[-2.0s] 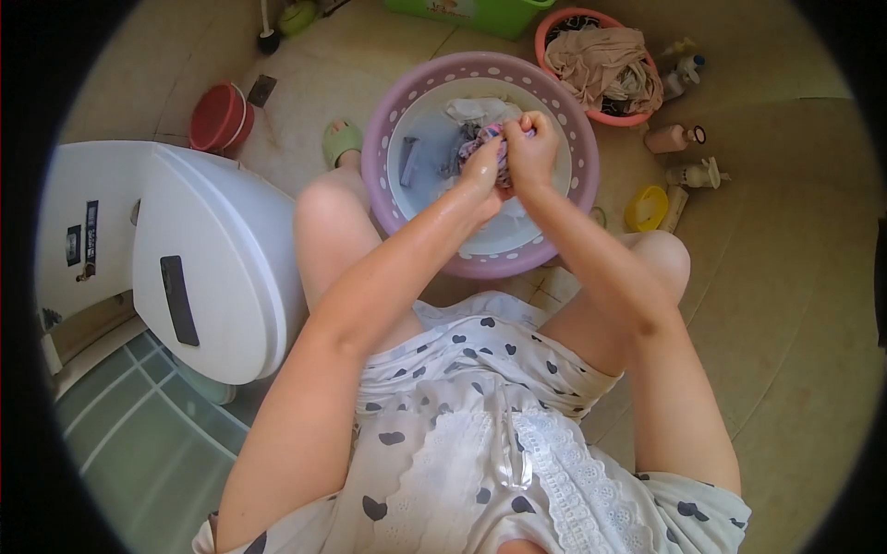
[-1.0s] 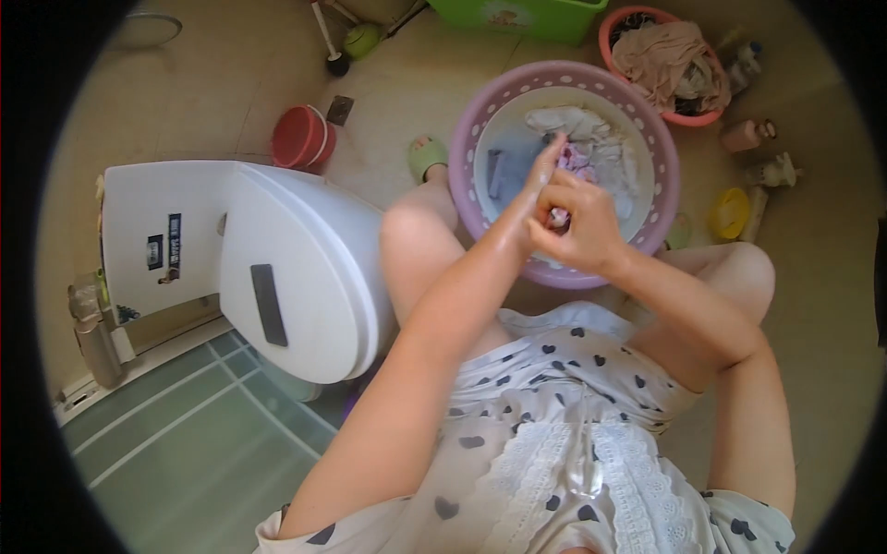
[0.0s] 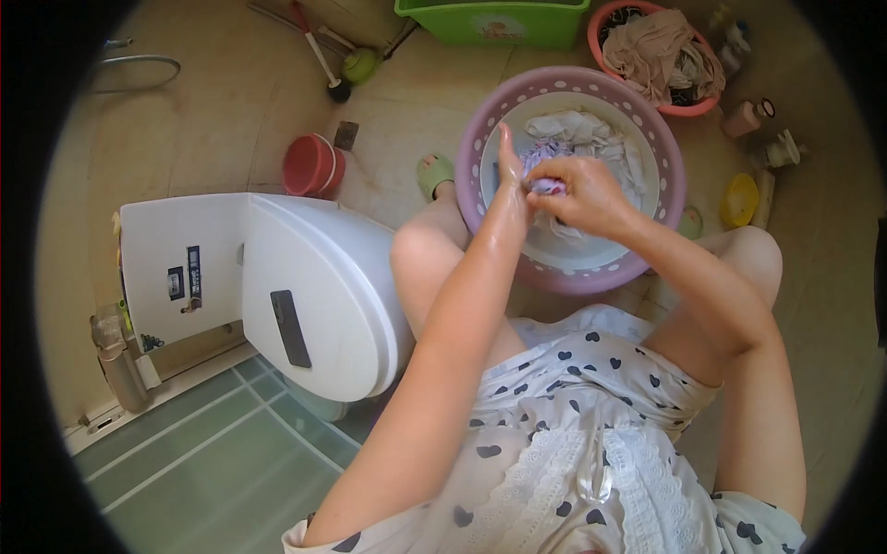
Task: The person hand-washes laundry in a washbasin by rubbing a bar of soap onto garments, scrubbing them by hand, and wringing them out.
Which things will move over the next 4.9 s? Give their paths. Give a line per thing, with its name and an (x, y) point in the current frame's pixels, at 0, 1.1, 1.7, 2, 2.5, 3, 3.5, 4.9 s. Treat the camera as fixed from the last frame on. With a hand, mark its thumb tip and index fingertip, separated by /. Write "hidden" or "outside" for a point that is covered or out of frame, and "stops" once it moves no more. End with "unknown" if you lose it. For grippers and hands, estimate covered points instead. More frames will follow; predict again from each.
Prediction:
lilac floral garment: (546, 166) (562, 159) (577, 201) (585, 186) (564, 176) (546, 164) (547, 151) (583, 178)
left hand: (504, 118)/(563, 132) (541, 128)/(574, 137) (569, 144)/(588, 154) (563, 122)/(590, 137) (543, 133)/(586, 147) (525, 137)/(558, 150) (558, 151)/(582, 169) (570, 147)/(586, 155)
right hand: (540, 198)/(537, 180) (573, 176)/(577, 148) (583, 144)/(590, 146) (585, 141)/(576, 140) (552, 190)/(563, 178) (513, 181)/(525, 157) (558, 158)/(574, 168) (582, 146)/(589, 147)

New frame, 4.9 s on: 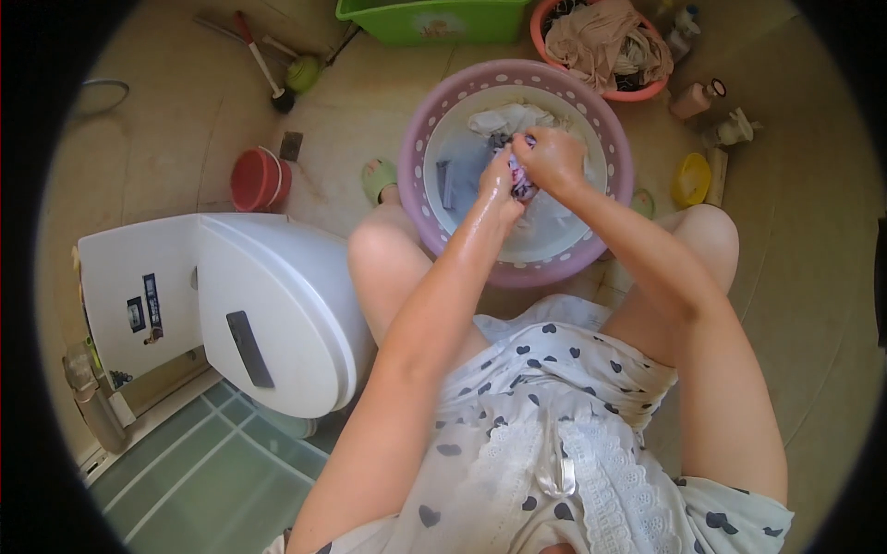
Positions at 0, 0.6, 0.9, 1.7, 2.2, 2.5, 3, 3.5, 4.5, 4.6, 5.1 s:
lilac floral garment: (521, 172) (525, 158) (491, 166) (516, 179) (506, 208) (542, 194) (522, 177) (528, 197) (535, 147) (528, 149) (527, 109)
left hand: (507, 141)/(524, 148) (505, 132)/(529, 150) (438, 136)/(493, 134) (487, 159)/(495, 164) (514, 221)/(510, 190) (503, 211)/(490, 211) (497, 164)/(523, 188) (488, 143)/(522, 151) (566, 177)/(552, 156) (565, 184)/(541, 153) (494, 107)/(532, 109)
right hand: (517, 139)/(525, 140) (512, 133)/(506, 151) (472, 194)/(483, 179) (529, 148)/(519, 165) (532, 200)/(533, 182) (537, 177)/(528, 168) (537, 169)/(525, 147) (580, 235)/(542, 225) (518, 134)/(515, 120) (517, 141)/(521, 129) (537, 62)/(544, 66)

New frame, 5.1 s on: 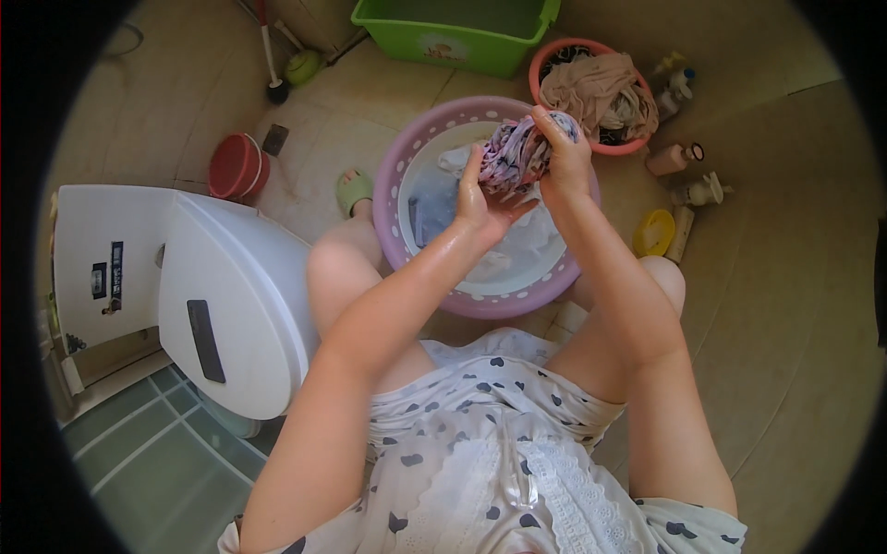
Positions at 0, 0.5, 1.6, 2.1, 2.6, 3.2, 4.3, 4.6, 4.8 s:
lilac floral garment: (518, 152) (509, 151) (517, 190) (484, 141) (491, 179) (475, 216) (478, 222) (519, 141) (535, 133)
left hand: (488, 146)/(522, 152) (527, 161)/(490, 119) (542, 234)/(561, 225) (464, 139)/(468, 144) (539, 177)/(509, 135) (527, 294)/(531, 287) (523, 280)/(531, 275) (521, 181)/(502, 139) (518, 157)/(499, 124)
right hand: (538, 111)/(543, 116) (552, 119)/(547, 127) (498, 138)/(502, 162) (506, 125)/(515, 119) (533, 133)/(526, 137) (473, 224)/(484, 227) (458, 208)/(464, 217) (563, 115)/(548, 108) (587, 124)/(565, 100)

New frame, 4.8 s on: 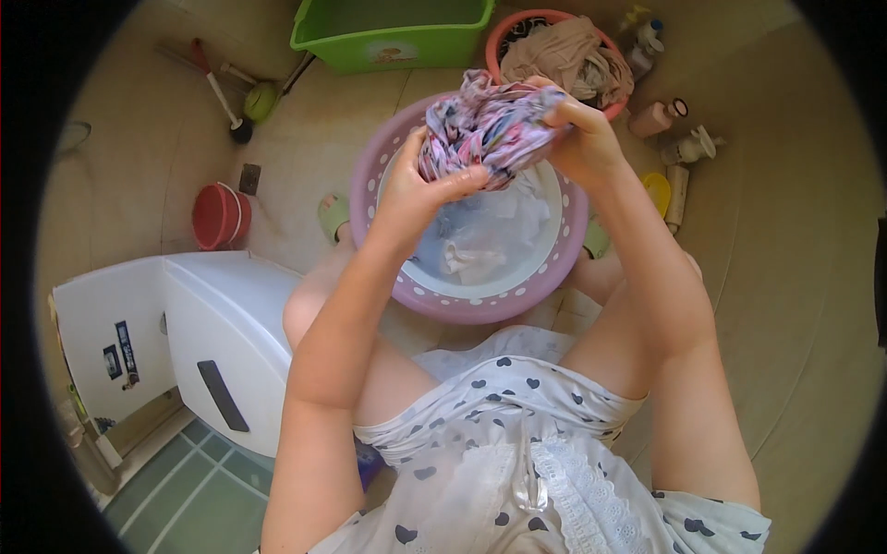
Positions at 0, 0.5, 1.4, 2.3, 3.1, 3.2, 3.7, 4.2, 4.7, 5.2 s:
lilac floral garment: (488, 130) (458, 128) (518, 67) (573, 70) (574, 54) stops
white bra: (474, 259) (474, 259) (474, 259) (474, 259) (474, 259) (474, 259) (461, 254) (488, 255) (460, 216) (481, 136)
left hand: (470, 166)/(446, 131) (383, 122)/(400, 98) (382, 117)/(400, 125) (417, 122)/(417, 114) (406, 113)/(411, 113) (374, 99)/(385, 99) (326, 103)/(333, 106) (362, 101)/(369, 100) (442, 133)/(455, 139) (446, 163)/(465, 167)
right hand: (541, 110)/(513, 87) (521, 134)/(499, 130) (538, 68)/(502, 57) (597, 36)/(603, 3) (560, 143)/(557, 129) (519, 189)/(511, 177) (468, 233)/(471, 227) (500, 254)/(499, 239) (498, 192)/(488, 185) (514, 104)/(492, 98)

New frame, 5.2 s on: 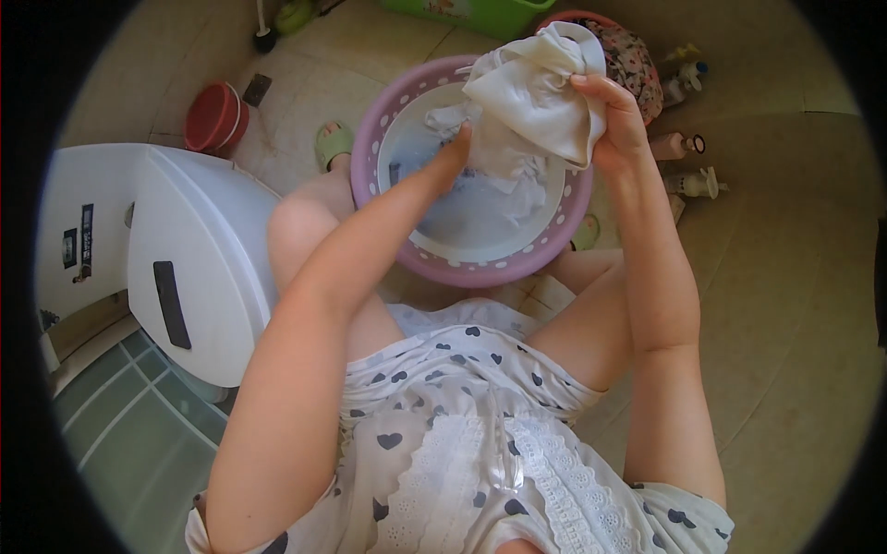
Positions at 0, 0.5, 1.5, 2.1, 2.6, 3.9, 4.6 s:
white bra: (538, 97) (505, 115) (510, 113) (513, 113) (515, 106) (572, 69) (524, 84)
left hand: (474, 120)/(487, 131) (459, 98)/(507, 101) (481, 106)/(496, 104) (455, 80)/(495, 95) (451, 97)/(479, 107) (523, 141)/(513, 92) (485, 72)/(486, 57)
right hand: (578, 81)/(556, 70) (522, 117)/(516, 100) (545, 97)/(522, 86) (489, 128)/(487, 121) (460, 106)/(471, 106) (575, 99)/(549, 87) (579, 89)/(548, 84)

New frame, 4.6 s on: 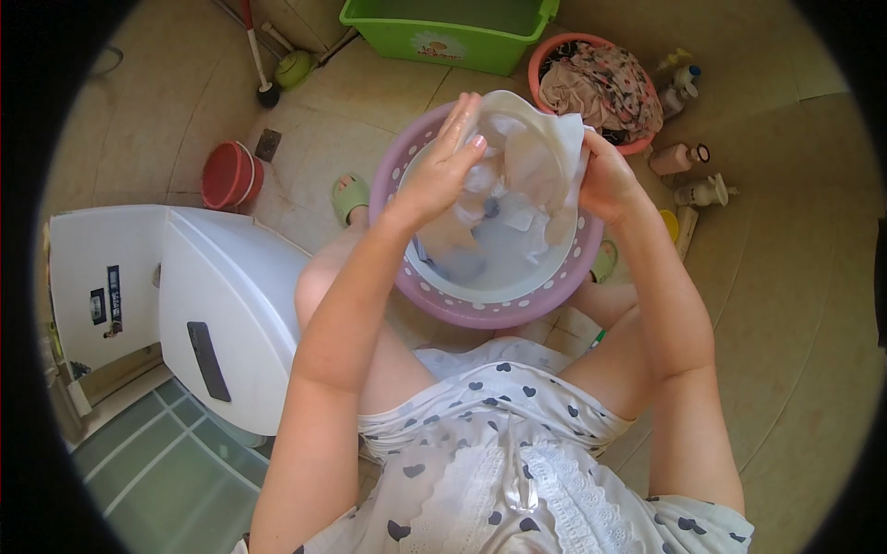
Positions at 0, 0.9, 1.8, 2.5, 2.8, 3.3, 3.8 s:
white bra: (516, 163) (518, 153) (481, 180) (499, 148) (519, 124) (543, 144) (514, 157)
left hand: (481, 132)/(481, 111) (414, 125)/(441, 133) (478, 130)/(502, 140) (474, 148)/(468, 133) (535, 207)/(526, 187) (516, 196)/(515, 151) (481, 135)/(491, 124)
right hand: (575, 128)/(545, 126) (661, 116)/(623, 101) (540, 189)/(541, 151) (530, 154)/(538, 149) (555, 116)/(531, 104) (607, 99)/(573, 85) (556, 134)/(541, 125)

